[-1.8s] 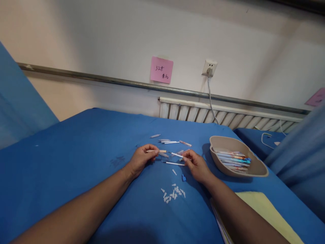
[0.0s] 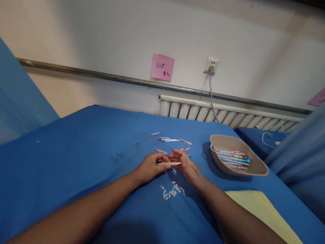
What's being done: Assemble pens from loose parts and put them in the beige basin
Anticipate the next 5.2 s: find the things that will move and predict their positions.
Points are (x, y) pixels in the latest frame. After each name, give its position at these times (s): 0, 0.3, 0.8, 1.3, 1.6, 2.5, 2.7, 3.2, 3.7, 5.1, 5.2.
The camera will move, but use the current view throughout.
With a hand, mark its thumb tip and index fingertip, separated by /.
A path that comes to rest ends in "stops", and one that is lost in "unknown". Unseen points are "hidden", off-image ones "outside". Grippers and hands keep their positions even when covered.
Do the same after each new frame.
whitish lower pen barrel: (165, 164) (171, 165) (165, 153) (160, 150) (159, 150) (159, 151) (158, 151) (163, 151) (167, 158) (171, 161) (170, 161)
white ink refill: (174, 163) (179, 162) (170, 147) (164, 142) (164, 142) (163, 141) (163, 141) (168, 144) (174, 154) hidden hidden
left hand: (173, 166)/(171, 166) (174, 168)/(178, 167) (168, 156)/(169, 155) (163, 150)/(164, 149) (163, 149)/(164, 149) (162, 148)/(163, 149) (162, 148)/(163, 149) (166, 152)/(166, 153) (171, 160)/(170, 159) (171, 164)/(172, 164) (171, 164)/(172, 164)
right hand: (183, 157)/(174, 151) (197, 147)/(175, 147) (193, 145)/(191, 146) (185, 154)/(186, 157) (182, 166)/(186, 168) (191, 152)/(191, 151) (188, 157)/(187, 153) (187, 154)/(187, 154) (188, 150)/(187, 151) (181, 160)/(180, 159) (180, 161)/(180, 160)

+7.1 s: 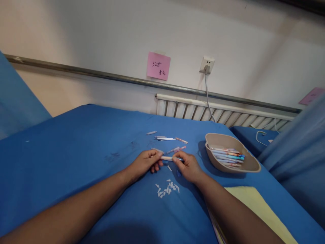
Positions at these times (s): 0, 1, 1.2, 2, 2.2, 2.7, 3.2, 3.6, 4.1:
whitish lower pen barrel: (164, 158) (165, 162) (166, 163) (158, 155) (157, 155) (149, 147) (152, 154) (164, 166) (163, 168)
light blue upper pen barrel: (174, 159) (175, 156) (174, 158) (162, 148) (162, 148) (152, 140) (157, 148) (173, 166) (171, 168)
left hand: (164, 156)/(163, 158) (167, 167)/(168, 166) (168, 166)/(169, 167) (162, 155)/(161, 150) (163, 156)/(161, 152) (153, 147)/(153, 147) (161, 156)/(162, 155) (168, 169)/(171, 171) (164, 170)/(167, 169)
right hand: (174, 159)/(173, 161) (171, 160)/(172, 158) (169, 163)/(170, 163) (176, 178)/(178, 173) (176, 169)/(178, 168) (182, 150)/(183, 154) (178, 156)/(180, 159) (176, 155)/(179, 159) (179, 151)/(179, 156)

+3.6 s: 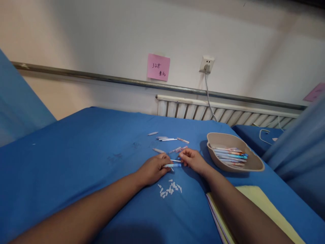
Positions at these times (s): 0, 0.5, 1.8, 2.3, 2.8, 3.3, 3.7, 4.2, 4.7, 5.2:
whitish lower pen barrel: (166, 166) (165, 167) (155, 155) stops
light blue upper pen barrel: (175, 165) (173, 168) (160, 148) (160, 149) (160, 148) stops
left hand: (170, 169)/(173, 171) (166, 170)/(169, 169) (167, 159)/(165, 158) (166, 159)/(165, 156) (166, 157)/(164, 158) (166, 159)/(166, 159) (166, 160)/(165, 160) (167, 161)/(165, 160) (165, 160)/(163, 160) (166, 160)/(166, 157)

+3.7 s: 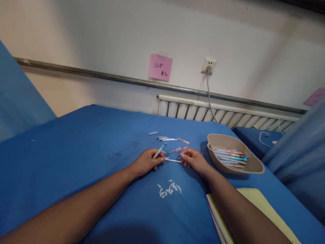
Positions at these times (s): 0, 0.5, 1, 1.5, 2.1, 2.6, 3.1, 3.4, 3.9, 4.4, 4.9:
light blue upper pen barrel: (161, 148) (162, 149) (161, 149) (163, 149) (163, 155) (162, 155) (161, 154) (160, 154) (161, 153) (162, 149) (164, 152)
left hand: (166, 160)/(165, 159) (167, 160)/(165, 160) (165, 160)/(163, 159) (166, 160)/(166, 157) (162, 165)/(161, 161) (160, 164)/(159, 162) (159, 163)/(159, 160) (161, 162)/(162, 156) (159, 159)/(160, 158) (166, 159)/(164, 160) (169, 163)/(167, 164)
right hand: (179, 154)/(182, 157) (176, 159)/(178, 162) (176, 159)/(178, 161) (177, 157)/(179, 160) (177, 158)/(178, 160) (177, 158)/(179, 160) (177, 157)/(179, 160) (177, 158)/(179, 161) (178, 158)/(179, 158) (177, 160)/(178, 158) (175, 163)/(176, 160)

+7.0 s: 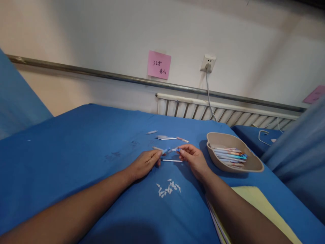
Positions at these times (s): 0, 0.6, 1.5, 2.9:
light blue upper pen barrel: (166, 151) (168, 155) (167, 155) (169, 159)
small blue pen cap: (179, 150) (178, 151) (178, 153) (177, 158)
left hand: (163, 152)/(163, 163) (165, 157)/(163, 165) (164, 157)/(164, 163) (167, 161)/(167, 166)
right hand: (180, 152)/(179, 149) (179, 152)/(179, 149) (180, 153)/(179, 152) (178, 152)/(181, 162)

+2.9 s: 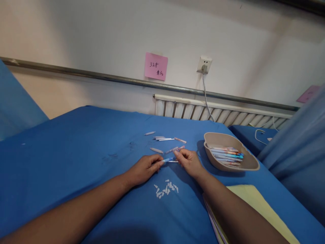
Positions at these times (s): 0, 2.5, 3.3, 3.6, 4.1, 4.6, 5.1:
whitish lower pen barrel: hidden hidden hidden hidden (213, 132) (170, 160) (171, 171)
light blue upper pen barrel: (167, 161) hidden hidden hidden (219, 126) (177, 150) (181, 166)
small blue pen cap: (174, 159) hidden hidden hidden (223, 121) (181, 145) (187, 162)
left hand: (165, 163)/(164, 167) (229, 148)/(226, 148) (225, 154)/(222, 152) (226, 152)/(224, 147) (217, 130)/(218, 130) (177, 154)/(175, 154) (177, 170)/(179, 171)

